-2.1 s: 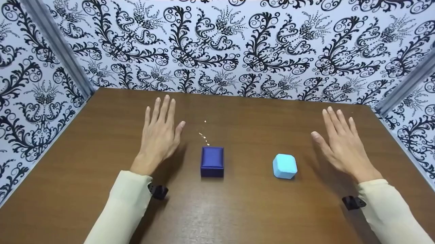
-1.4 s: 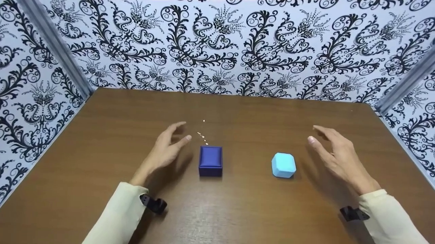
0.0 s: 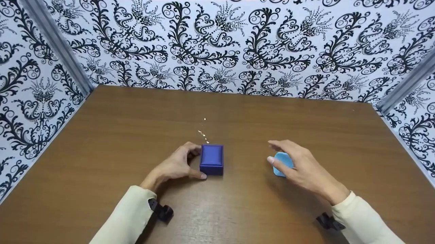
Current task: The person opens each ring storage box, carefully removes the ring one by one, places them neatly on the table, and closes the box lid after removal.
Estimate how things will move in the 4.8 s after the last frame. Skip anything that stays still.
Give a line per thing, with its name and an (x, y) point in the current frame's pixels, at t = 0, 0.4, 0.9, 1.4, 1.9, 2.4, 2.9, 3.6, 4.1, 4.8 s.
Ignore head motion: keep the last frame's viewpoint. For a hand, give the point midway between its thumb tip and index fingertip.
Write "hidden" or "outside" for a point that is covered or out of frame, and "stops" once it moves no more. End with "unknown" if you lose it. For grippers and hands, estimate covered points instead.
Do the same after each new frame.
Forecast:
right hand: (270, 153) (254, 155) (233, 159) (219, 159) (218, 160) (217, 158) (218, 155) (218, 151) (218, 149) (218, 147)

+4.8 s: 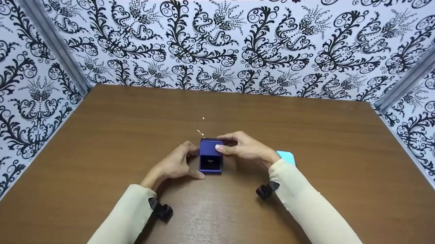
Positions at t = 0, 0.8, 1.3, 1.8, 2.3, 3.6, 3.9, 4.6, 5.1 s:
gold ring: (211, 161) (211, 161) (211, 161) (211, 161) (211, 161) (211, 163) (210, 163) (211, 166) (212, 176)
right hand: (217, 146) (217, 143) (219, 139) (224, 145) (220, 162) (215, 167) (215, 167) (216, 171) (217, 181)

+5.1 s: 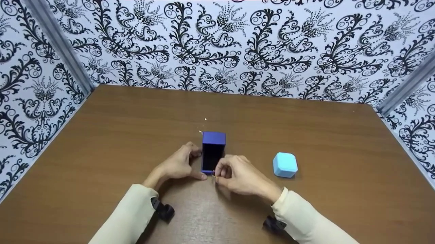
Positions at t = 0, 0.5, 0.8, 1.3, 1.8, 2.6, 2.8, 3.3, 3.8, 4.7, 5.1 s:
gold ring: (214, 177) (214, 194) stops
right hand: (219, 181) (221, 198) (221, 201) (221, 202) (217, 195) (225, 141) (222, 141) (219, 147) (219, 151) (220, 162) (251, 154)

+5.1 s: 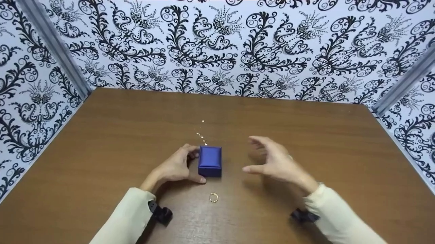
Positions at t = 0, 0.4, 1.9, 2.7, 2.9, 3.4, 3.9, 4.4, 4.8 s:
left hand: (205, 168) (206, 164) (283, 169) (285, 161) (283, 159) (279, 153) (275, 163) (281, 171) (282, 171)
right hand: (248, 155) (290, 158) (287, 172) stops

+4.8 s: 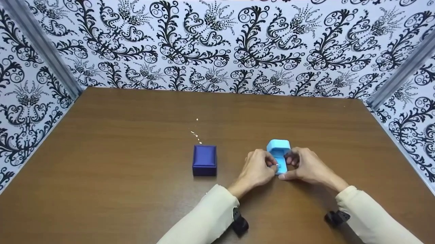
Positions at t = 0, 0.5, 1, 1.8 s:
silver ring: (277, 165) (281, 175) (282, 196) (281, 196)
left hand: (277, 168) (281, 180) (281, 198) (275, 148)

